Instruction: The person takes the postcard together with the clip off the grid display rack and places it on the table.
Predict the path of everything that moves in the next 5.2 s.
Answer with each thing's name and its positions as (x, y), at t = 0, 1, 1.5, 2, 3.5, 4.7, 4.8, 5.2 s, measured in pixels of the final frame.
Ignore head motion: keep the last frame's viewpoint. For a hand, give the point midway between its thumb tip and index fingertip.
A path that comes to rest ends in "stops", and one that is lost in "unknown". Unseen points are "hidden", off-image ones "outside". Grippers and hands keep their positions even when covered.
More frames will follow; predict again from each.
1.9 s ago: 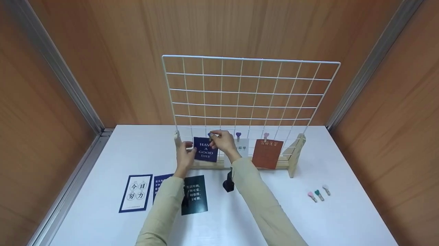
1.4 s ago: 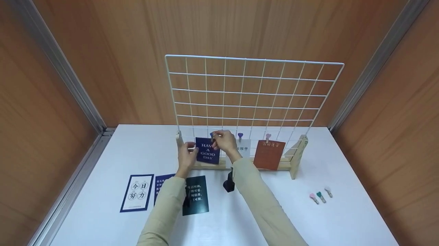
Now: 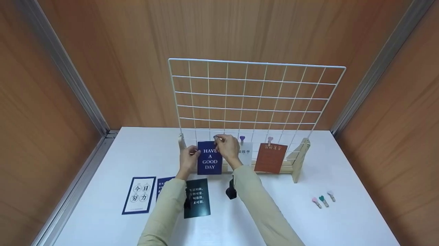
navy HAVE A GOOD DAY postcard: (210, 158) (210, 160) (214, 172) (223, 190) (223, 197) stops
blue heart clip: (216, 140) (220, 139) (230, 152) (257, 174) (306, 201) stops
left hand: (196, 150) (197, 153) (199, 165) (208, 179) (207, 185) (215, 161) (216, 160) (220, 154)
right hand: (212, 137) (215, 137) (227, 150) (254, 170) (303, 200) (275, 157) (271, 155) (258, 147)

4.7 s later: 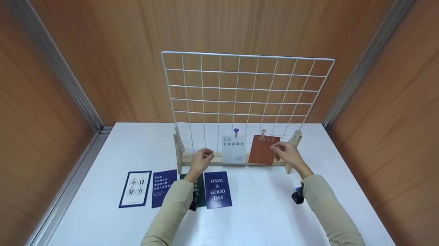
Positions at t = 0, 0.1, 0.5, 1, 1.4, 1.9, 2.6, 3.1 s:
left hand: (210, 154) (211, 153) (215, 146) (219, 144) stops
right hand: (269, 148) (264, 147) (252, 139) (237, 133) (234, 130) stops

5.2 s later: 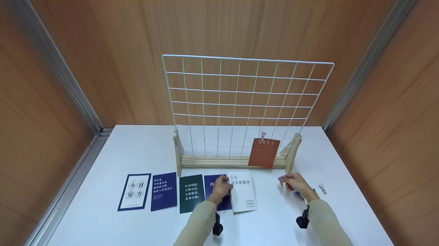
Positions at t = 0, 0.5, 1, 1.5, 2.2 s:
purple heart clip: (281, 181) (290, 192) stops
left hand: (228, 183) (227, 183) (226, 178) (236, 159) unknown
right hand: (277, 180) (286, 190) (289, 185) (280, 151) unknown

